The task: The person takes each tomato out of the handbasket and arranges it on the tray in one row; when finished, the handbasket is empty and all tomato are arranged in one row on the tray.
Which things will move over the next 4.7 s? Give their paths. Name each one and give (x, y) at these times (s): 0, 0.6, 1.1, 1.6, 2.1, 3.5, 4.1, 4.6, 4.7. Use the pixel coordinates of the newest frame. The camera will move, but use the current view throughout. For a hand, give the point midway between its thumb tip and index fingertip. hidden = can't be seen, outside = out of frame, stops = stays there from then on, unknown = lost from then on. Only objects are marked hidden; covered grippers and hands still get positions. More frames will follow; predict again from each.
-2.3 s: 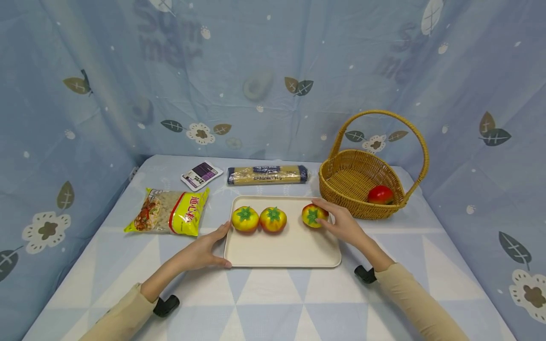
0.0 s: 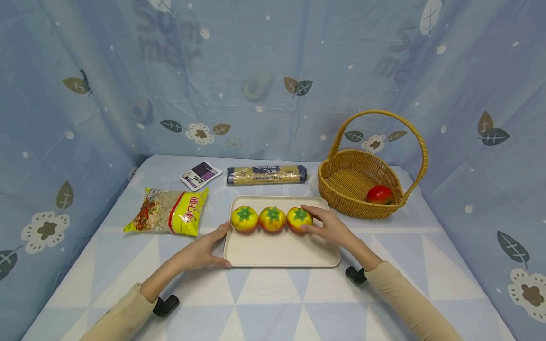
right hand: (299, 218) (300, 219) (300, 219) (300, 218) (304, 215) (331, 203) (343, 199) (356, 194) (358, 193)

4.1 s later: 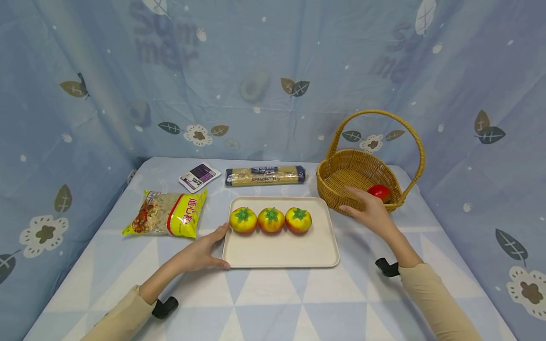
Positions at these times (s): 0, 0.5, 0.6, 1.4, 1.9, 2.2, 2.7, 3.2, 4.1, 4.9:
red and yellow tomato: (379, 195) (379, 195) (379, 195) (379, 195) (377, 194) (376, 194) (375, 192) (376, 191) (369, 189) (367, 188)
right hand: (341, 199) (354, 194) (356, 193) (366, 186) (370, 187) (369, 186) (368, 184) (370, 184) (365, 181) (363, 180)

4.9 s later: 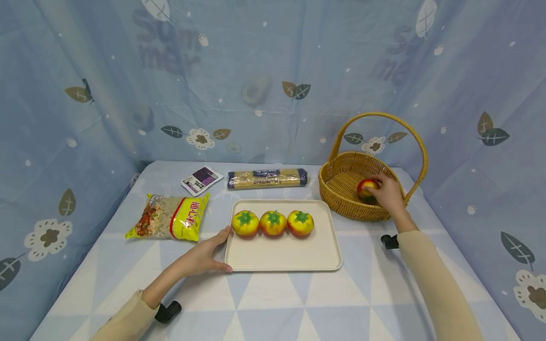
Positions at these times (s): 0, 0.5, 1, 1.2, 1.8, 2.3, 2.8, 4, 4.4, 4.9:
red and yellow tomato: (369, 190) (368, 189) (366, 188) (365, 186) (363, 185) (364, 185) (363, 184) (354, 194) (348, 201) (339, 209)
right hand: (365, 182) (364, 183) (365, 182) (364, 183) (363, 183) (363, 182) (363, 181) (358, 195) (352, 202) (342, 210)

